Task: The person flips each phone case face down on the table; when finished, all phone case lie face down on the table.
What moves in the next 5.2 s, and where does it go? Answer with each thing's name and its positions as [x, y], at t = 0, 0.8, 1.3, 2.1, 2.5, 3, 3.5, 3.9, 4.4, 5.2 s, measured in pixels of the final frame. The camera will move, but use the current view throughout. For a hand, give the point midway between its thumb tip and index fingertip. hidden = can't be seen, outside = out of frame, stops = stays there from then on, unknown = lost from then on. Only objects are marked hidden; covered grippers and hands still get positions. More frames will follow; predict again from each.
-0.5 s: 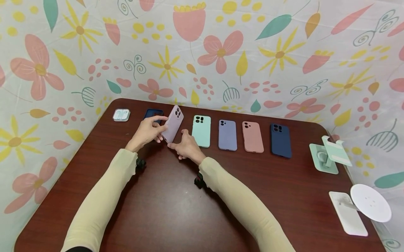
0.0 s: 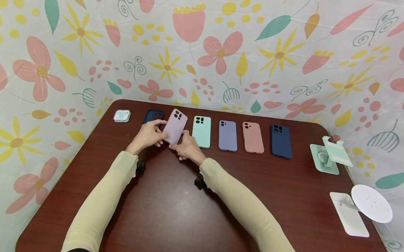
left hand: [175, 129] [175, 136] [175, 136] [168, 135] [154, 130] [144, 127] [148, 129] [149, 130] stops
right hand: [183, 138] [185, 139] [186, 138] [184, 138] [176, 137] [159, 136] [158, 136] [158, 136] [159, 134] [159, 133]

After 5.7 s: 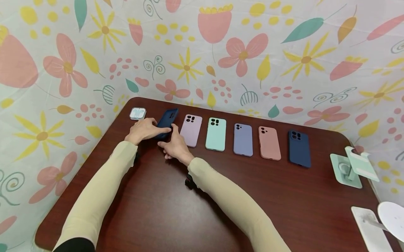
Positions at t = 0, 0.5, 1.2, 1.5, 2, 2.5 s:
left hand: [169, 126] [170, 128] [164, 121] [162, 121] [161, 123] [162, 132]

